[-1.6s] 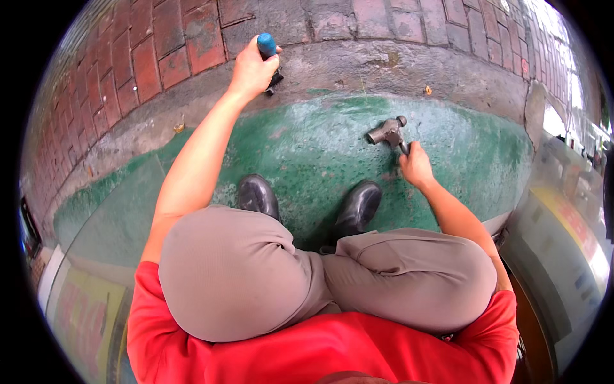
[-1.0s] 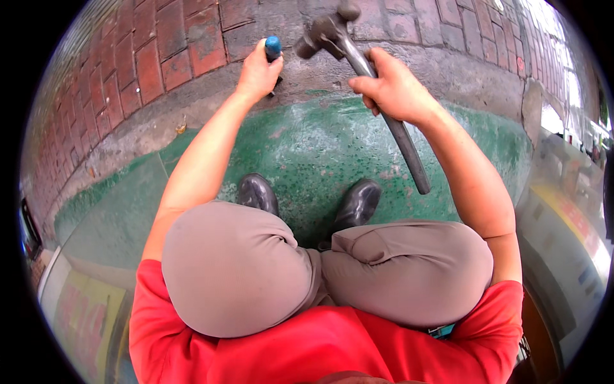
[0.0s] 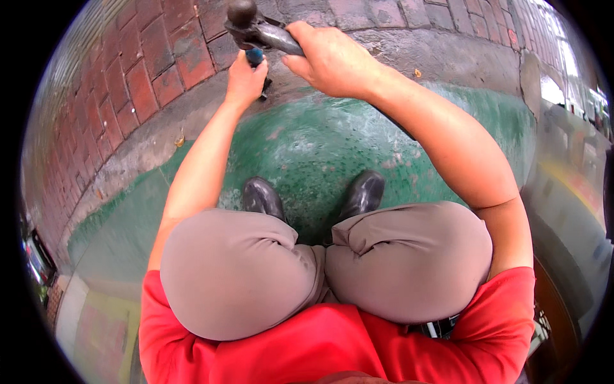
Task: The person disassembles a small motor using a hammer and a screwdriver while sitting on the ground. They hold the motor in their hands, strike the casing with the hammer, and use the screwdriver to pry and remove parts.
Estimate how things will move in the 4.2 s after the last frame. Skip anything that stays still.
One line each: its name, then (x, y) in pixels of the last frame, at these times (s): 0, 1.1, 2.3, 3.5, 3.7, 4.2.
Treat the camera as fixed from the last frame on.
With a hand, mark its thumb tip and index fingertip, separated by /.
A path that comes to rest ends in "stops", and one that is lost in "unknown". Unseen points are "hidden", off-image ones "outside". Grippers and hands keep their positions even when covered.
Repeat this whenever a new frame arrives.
ball-peen hammer: (288, 43) (290, 51) (400, 99) stops
blue-handled screwdriver: (255, 60) (251, 66) (287, 100) (320, 109) (318, 123) (336, 119)
black cylindrical motor casing: (265, 88) (265, 86) (279, 69) (278, 80) stops
left hand: (264, 59)/(256, 55) (263, 66)/(257, 60) (299, 94)/(297, 86) (292, 86)/(287, 86) (290, 87)/(286, 88) (291, 92)/(278, 86)
right hand: (287, 62)/(296, 40) (286, 73)/(296, 52) (336, 81)/(328, 100) (315, 115)/(306, 106) (308, 123)/(294, 118) (321, 118)/(317, 119)

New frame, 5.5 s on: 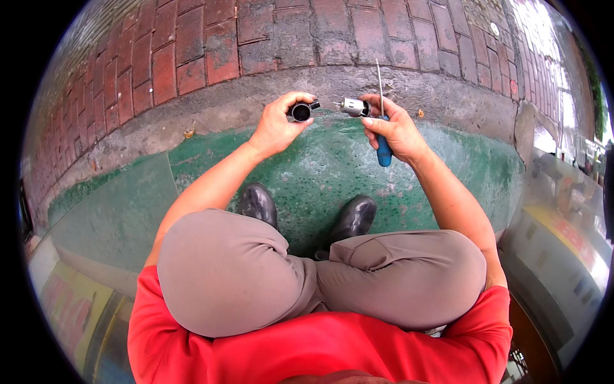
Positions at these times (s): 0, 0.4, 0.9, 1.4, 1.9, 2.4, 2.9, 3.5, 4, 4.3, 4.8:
blue-handled screwdriver: (383, 117) (381, 118) (379, 119) (365, 124) (365, 120) (347, 109) (353, 110) hidden (371, 97) (359, 103) (367, 113)
black cylindrical motor casing: (301, 111) (302, 112) (308, 114) (326, 143) (327, 145) (327, 128) (341, 123) hidden hidden hidden hidden
small silver motor with black end cap: (355, 108) (353, 109) (353, 113) (335, 122) (333, 120) (318, 101) (318, 103) (270, 68) (309, 86) (322, 108) (331, 116)
left hand: (311, 120)/(310, 100) (312, 119)/(312, 100) (316, 128)/(314, 108) (327, 164)/(337, 139) (328, 162)/(340, 137) (323, 139)/(330, 117) (328, 134)/(327, 110) (278, 85)/(280, 80) (303, 101)/(289, 99) (314, 119)/(307, 106) (297, 87)/(332, 107)
right hand: (364, 121)/(359, 102) (363, 123)/(359, 105) (360, 126)/(360, 109) (349, 135)/(341, 113) (347, 134)/(344, 110) (337, 138)/(340, 113) (347, 134)/(352, 119) unknown

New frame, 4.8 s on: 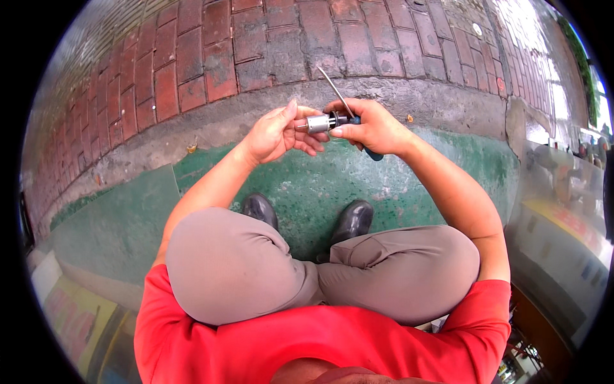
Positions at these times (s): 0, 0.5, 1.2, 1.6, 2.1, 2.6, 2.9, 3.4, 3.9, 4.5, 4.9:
blue-handled screwdriver: (353, 118) (354, 121) (348, 124) (344, 126) (335, 129) (341, 129) (344, 130) (342, 147) (344, 130) (347, 136) (351, 137)
small silver motor with black end cap: (321, 123) (323, 124) (317, 128) (319, 131) (320, 132) (317, 133) (316, 134) (318, 161) (319, 147) stops
left hand: (289, 98)/(322, 116) (289, 100)/(323, 115) (318, 140)/(318, 120) (315, 143)/(322, 120) (311, 143)/(316, 124) (321, 146)/(321, 127) (322, 148)/(323, 141) (309, 142)/(329, 168) (311, 142)/(326, 151) (315, 161)/(321, 148) (319, 164)/(329, 152)
right hand: (334, 133)/(328, 115) (336, 128)/(332, 122) (327, 142)/(328, 128) (324, 146)/(330, 124) (319, 150)/(340, 135) (327, 141)/(331, 132) (329, 143)/(326, 131) (325, 148)/(322, 156) (327, 148)/(328, 132) (331, 142)/(324, 141) (335, 136)/(322, 140)

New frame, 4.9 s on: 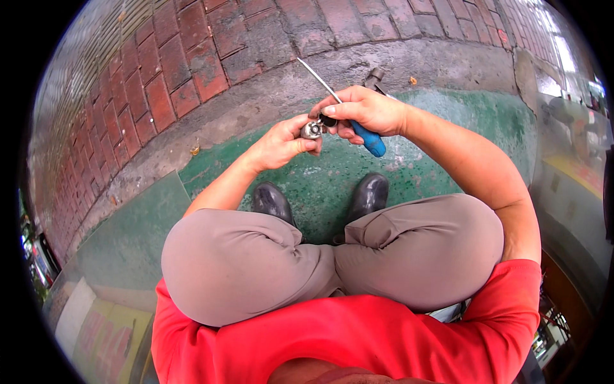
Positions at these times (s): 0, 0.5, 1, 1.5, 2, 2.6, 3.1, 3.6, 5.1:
blue-handled screwdriver: (343, 108) (339, 105) (336, 105) (334, 101) (331, 101) (329, 97) (335, 100) (333, 102) (343, 104)
small silver motor with black end cap: (313, 129) (303, 115) (305, 116) (305, 116) (306, 116) (304, 122) (306, 117) (310, 121) (313, 120)
left hand: (316, 143)/(326, 129) (313, 125)/(305, 107) (305, 125)/(314, 124) (307, 125)/(318, 125) (317, 126)/(315, 119) (289, 108)/(318, 136) (279, 99)/(319, 126) (317, 133)/(322, 123) (302, 106)/(319, 126)
right hand: (325, 111)/(314, 118) (315, 108)/(311, 112) (319, 107)/(308, 113) (316, 125)/(315, 104) (323, 127)/(311, 98) (312, 114)/(310, 99) (321, 120)/(313, 94) (323, 120)/(319, 103) (320, 117)/(332, 115)

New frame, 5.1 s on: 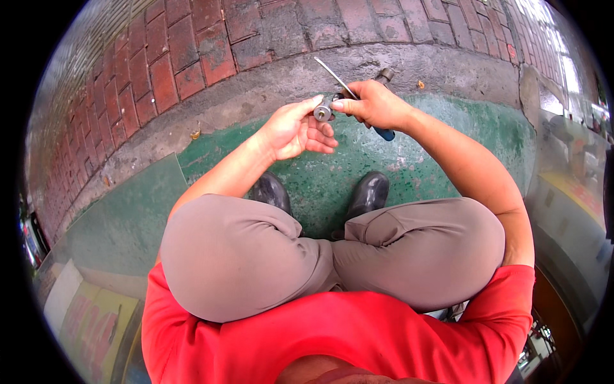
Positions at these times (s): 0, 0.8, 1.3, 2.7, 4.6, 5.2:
blue-handled screwdriver: (356, 99) (351, 102) (352, 35) hidden hidden hidden
small silver motor with black end cap: (324, 112) (320, 117) (317, 48) hidden hidden hidden
left hand: (315, 97)/(330, 118) (326, 131)/(331, 116) (312, 47)/(321, 50) unknown
right hand: (332, 109)/(344, 109) (339, 127)/(332, 105) (332, 62)/(337, 23) unknown

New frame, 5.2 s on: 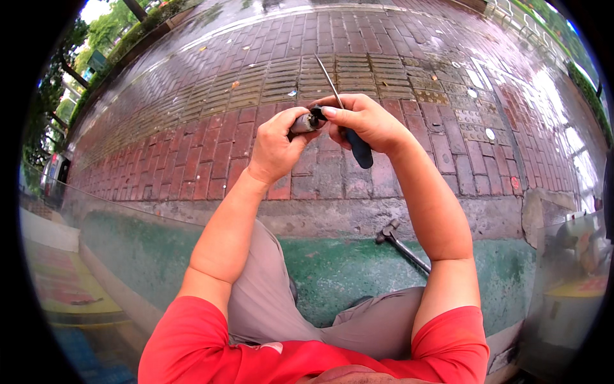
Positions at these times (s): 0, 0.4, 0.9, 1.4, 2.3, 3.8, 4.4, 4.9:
small silver motor with black end cap: (306, 123) (312, 126) (312, 125) (305, 125) (305, 123) (316, 131) (316, 137) (306, 124)
left hand: (315, 132)/(309, 113) (320, 138)/(314, 118) (321, 139)/(317, 128) (313, 135)/(308, 128) (314, 136)/(317, 117) (320, 143)/(320, 122) (322, 150)/(323, 130) (312, 136)/(306, 121)
right hand: (324, 111)/(315, 115) (331, 107)/(321, 117) (327, 105)/(325, 121) (312, 117)/(321, 120) (322, 108)/(327, 124) (333, 120)/(338, 136) (329, 139)/(335, 137) (316, 136)/(331, 115)

